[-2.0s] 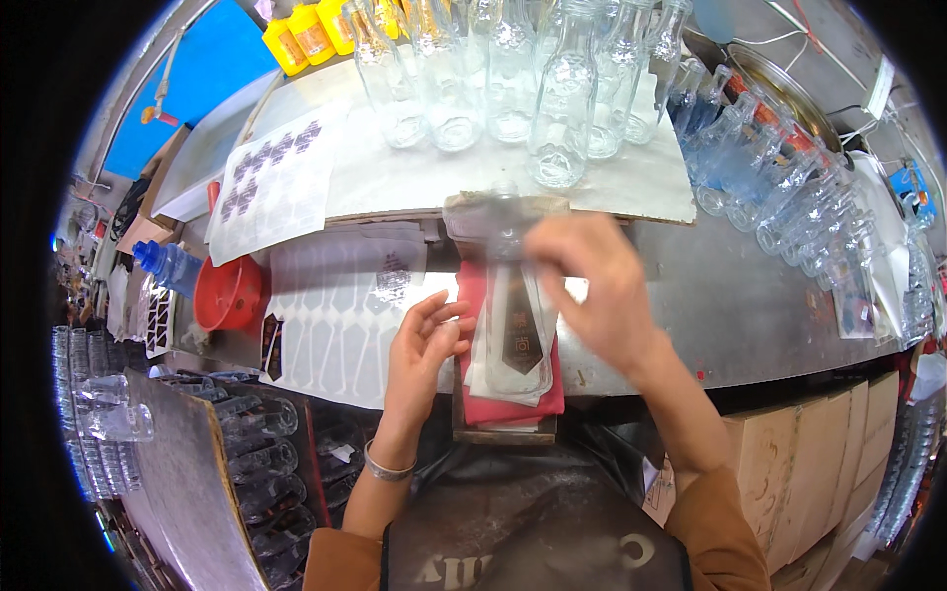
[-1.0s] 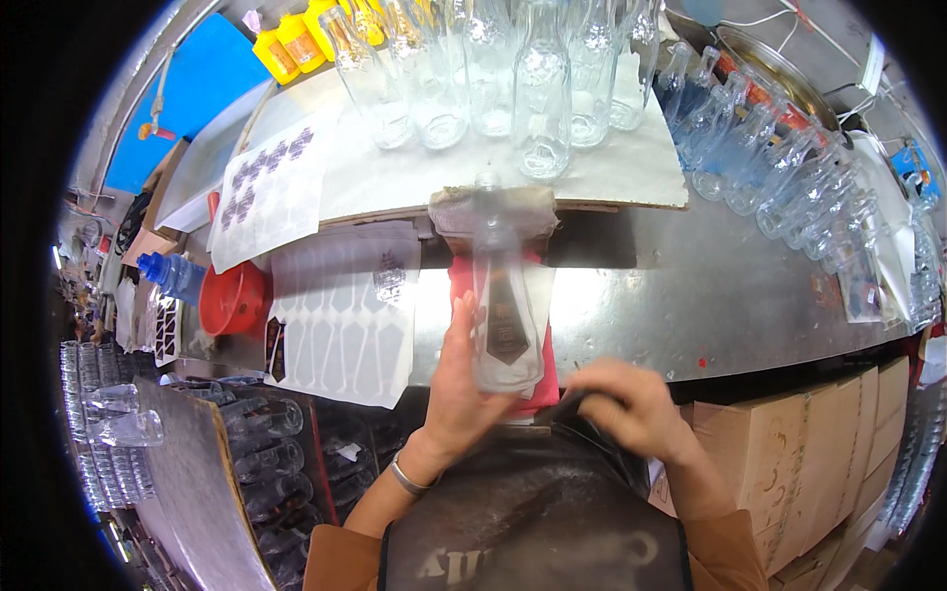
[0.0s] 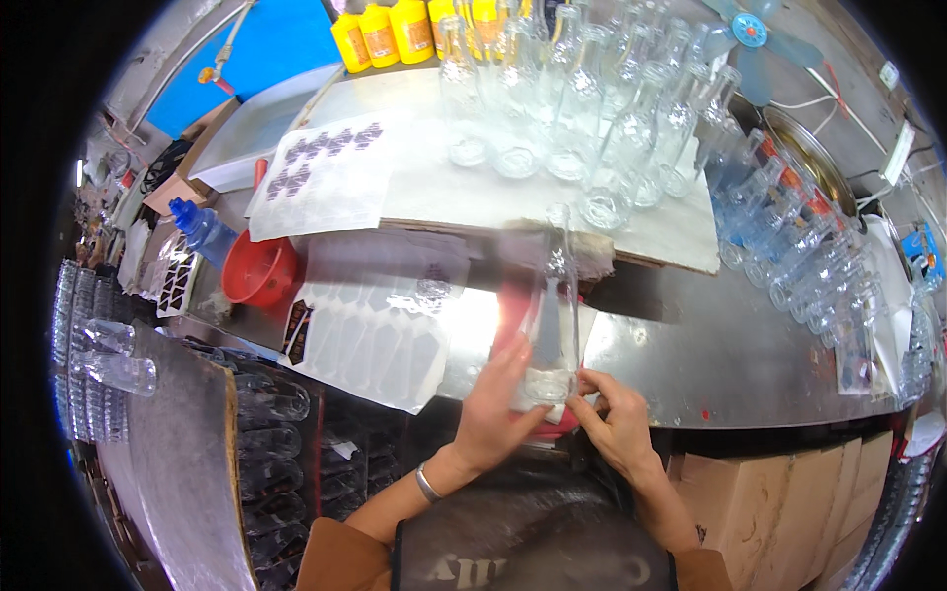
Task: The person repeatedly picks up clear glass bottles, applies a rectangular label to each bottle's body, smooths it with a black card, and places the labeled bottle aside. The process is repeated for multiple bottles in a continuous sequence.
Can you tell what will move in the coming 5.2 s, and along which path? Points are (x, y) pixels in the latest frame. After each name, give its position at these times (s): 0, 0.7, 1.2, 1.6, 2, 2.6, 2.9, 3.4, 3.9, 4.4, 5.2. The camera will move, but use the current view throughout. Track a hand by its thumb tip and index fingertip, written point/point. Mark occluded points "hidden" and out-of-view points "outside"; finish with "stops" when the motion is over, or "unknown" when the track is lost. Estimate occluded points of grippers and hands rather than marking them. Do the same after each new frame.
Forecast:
clear barcode label: (277, 186) (298, 189) (304, 201) (313, 207) (313, 207) (309, 202) (317, 201) (315, 197) (309, 214) (372, 249) (542, 339)
left hand: (546, 409)/(528, 342) (342, 200)/(308, 195) (318, 208)/(296, 206) (260, 248)/(259, 261) (245, 210)/(246, 213) (331, 204)/(307, 193) (322, 230)/(312, 202) (316, 221)/(314, 201) (303, 215)/(303, 215) (527, 324)/(541, 310) (543, 359)/(556, 303)
right hand: (573, 400)/(582, 371) (616, 377)/(616, 362) (618, 384)/(617, 369) (630, 378)/(628, 365) (623, 371)/(624, 360) (626, 388)/(627, 373) (626, 401)/(628, 383) (613, 403)/(616, 387) (583, 418)/(604, 371) (558, 404)/(578, 356) (591, 354)/(587, 331)

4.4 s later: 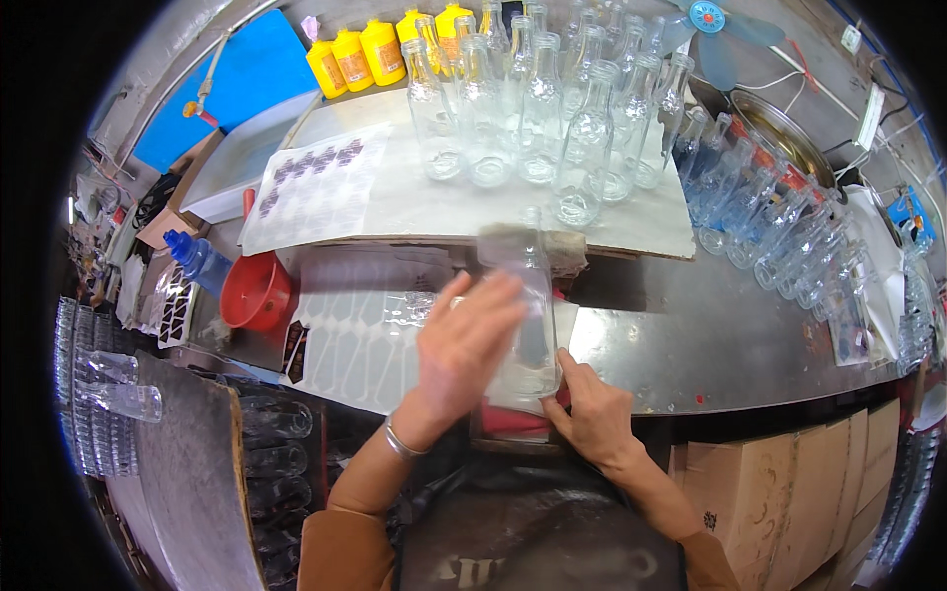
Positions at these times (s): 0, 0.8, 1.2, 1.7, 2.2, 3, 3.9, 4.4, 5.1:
black smoothing card: hidden (592, 403) (574, 391) (572, 390) (611, 338) (584, 303) (516, 243) (517, 332) (572, 303)
clear barcode label: (353, 265) (529, 338) (527, 340) (528, 339) (531, 337) (533, 337) (545, 328) (536, 331) (524, 334)
left hand: (505, 321)/(516, 306) (526, 355)/(532, 299) (521, 352)/(525, 306) (522, 349)/(525, 303) (524, 350)/(526, 303) (524, 350)/(526, 304) (544, 397)/(490, 320) (534, 404)/(466, 321) (509, 406)/(485, 327)
right hand: (547, 399)/(561, 349) (573, 347)/(568, 325) (547, 336)/(547, 314) (546, 334)/(546, 313) (618, 292)/(591, 308) (589, 298)/(587, 274) (532, 282)/(534, 275) (545, 340)/(537, 327) (579, 325)/(576, 302)

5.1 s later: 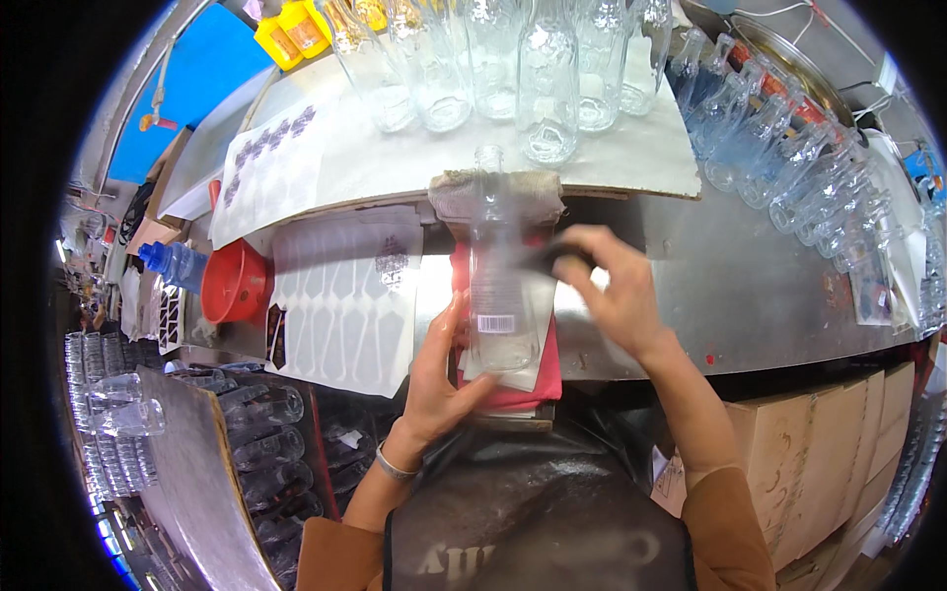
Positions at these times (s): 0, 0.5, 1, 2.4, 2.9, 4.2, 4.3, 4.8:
clear glass bottle: (499, 273) (499, 268) (501, 274) (145, 405) (153, 387) (131, 418) stops
clear glass bottle: (547, 86) (547, 86) (547, 86) (547, 86) (547, 86) (505, 268) (506, 267) (505, 278)
black smoothing card: (550, 259) (535, 248) (517, 236) (569, 321) (601, 292) hidden hidden (598, 401)
left hand: (491, 377)/(455, 291) (517, 370)/(438, 292) (436, 286)/(424, 239) (103, 383)/(108, 388) (106, 384)/(109, 389) (516, 303)/(477, 237) (511, 309)/(467, 242) (416, 317)/(366, 282)
right hand: (560, 284)/(554, 256) (482, 364)/(472, 351) (543, 286)/(530, 265) (577, 310)/(573, 288) (608, 271)/(592, 247) (536, 314)/(551, 265) (524, 355)/(543, 301) (594, 334)/(587, 301)

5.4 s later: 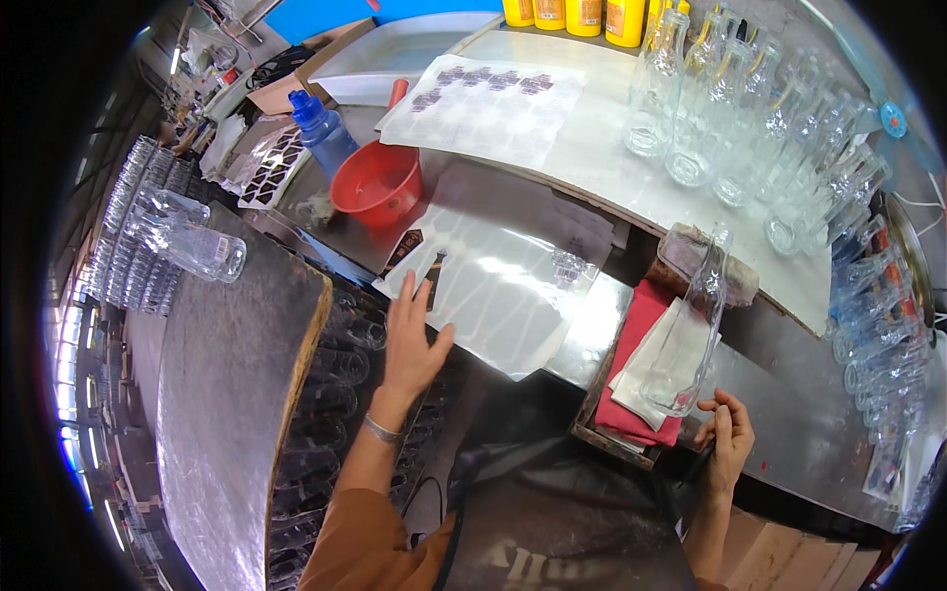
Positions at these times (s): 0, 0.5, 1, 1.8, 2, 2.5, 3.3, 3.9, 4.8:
black smoothing card: (687, 462) hidden hidden hidden hidden (677, 442) (687, 425) (724, 292) (730, 370)
black tie-shaped label: (432, 281) (421, 316) (709, 336) (688, 352) (688, 353) (682, 350) (679, 355) (679, 350) (672, 352)
left hand: (449, 329)/(427, 284) (421, 314)/(426, 316) (679, 365)/(690, 357) (682, 345)/(704, 295) (680, 343)/(704, 295) (658, 383)/(658, 304) (657, 366)/(655, 314) (661, 384)/(654, 314) (696, 276)/(670, 278)
right hand: (722, 407)/(715, 392) (683, 422)/(709, 381) (652, 418)/(693, 368) (677, 369)/(693, 340) (678, 368)/(693, 339) (678, 388)/(690, 354) (715, 363)/(694, 353) (729, 295)/(728, 270) (749, 362)/(735, 347)

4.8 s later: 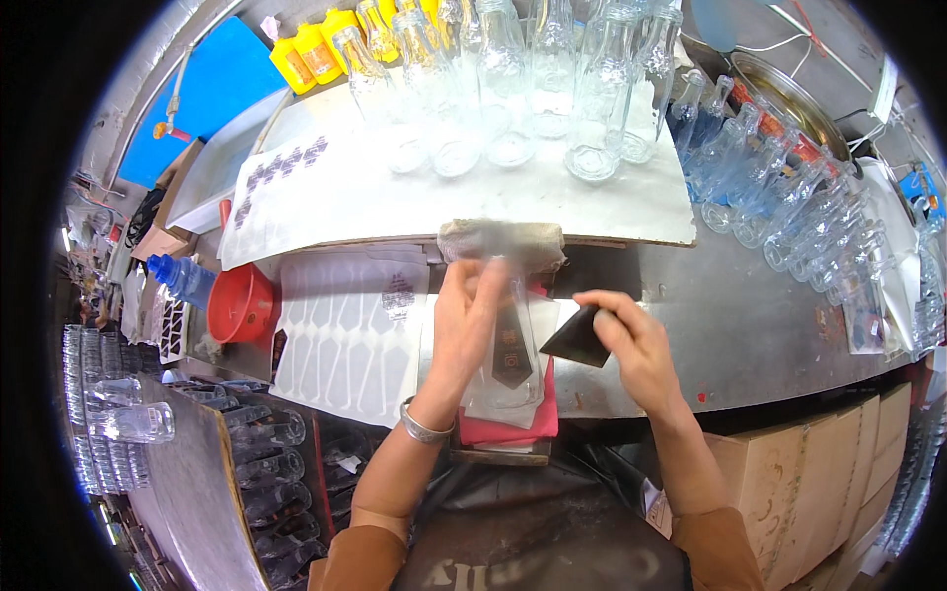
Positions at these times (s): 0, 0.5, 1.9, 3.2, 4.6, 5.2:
black smoothing card: (577, 338) (559, 339) (556, 330) (492, 393) (549, 254) hidden
left hand: (498, 261)/(491, 269) (485, 258)/(516, 278) (488, 259)/(525, 281) (462, 389)/(428, 309) (530, 405)/(464, 322) (524, 399)/(483, 328)
right hand: (595, 320)/(574, 311) (508, 262)/(525, 302) (509, 259)/(521, 296) (518, 397)/(494, 391) (553, 267)/(544, 238) (559, 370)/(551, 359)

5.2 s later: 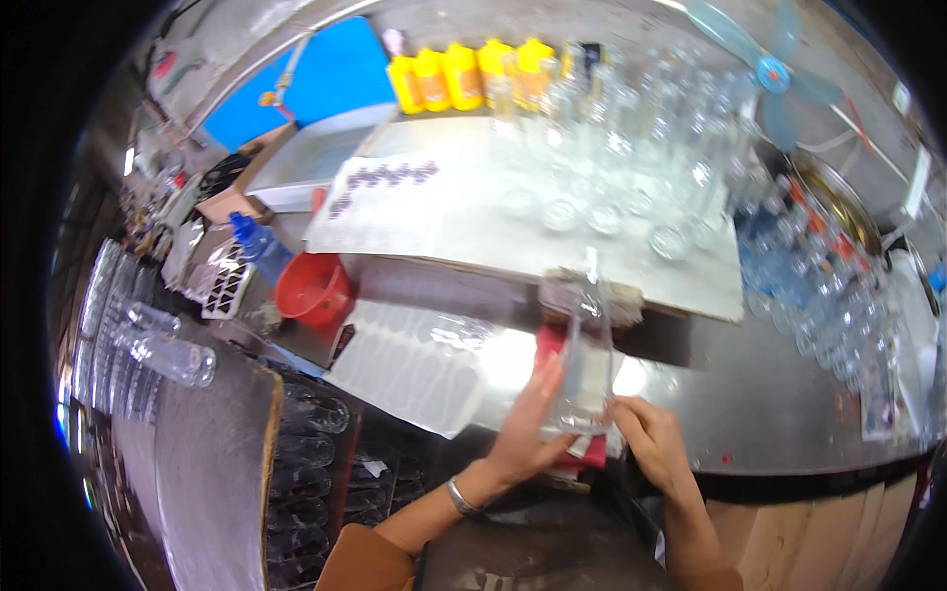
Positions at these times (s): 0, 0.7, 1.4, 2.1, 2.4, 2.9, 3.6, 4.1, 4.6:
black smoothing card: hidden hidden hidden hidden hidden (621, 448) (612, 436) (625, 383) (570, 399)
clear barcode label: (340, 204) (350, 208) (359, 238) (590, 353) (587, 379) (586, 380) (583, 376) (584, 377) (587, 367)
left hand: (579, 433)/(561, 363) (374, 222)/(343, 216) (371, 264)/(361, 243) (582, 427)/(594, 367) (572, 416)/(590, 379) (568, 386)/(581, 347) unknown
right hand: (616, 410)/(608, 402) (642, 409)/(644, 397) (625, 441)/(633, 413) (585, 438)/(607, 390) (582, 439)/(605, 388) (616, 383)/(615, 365) (597, 381)/(603, 359) (633, 375)/(634, 355) (589, 423)/(575, 413)

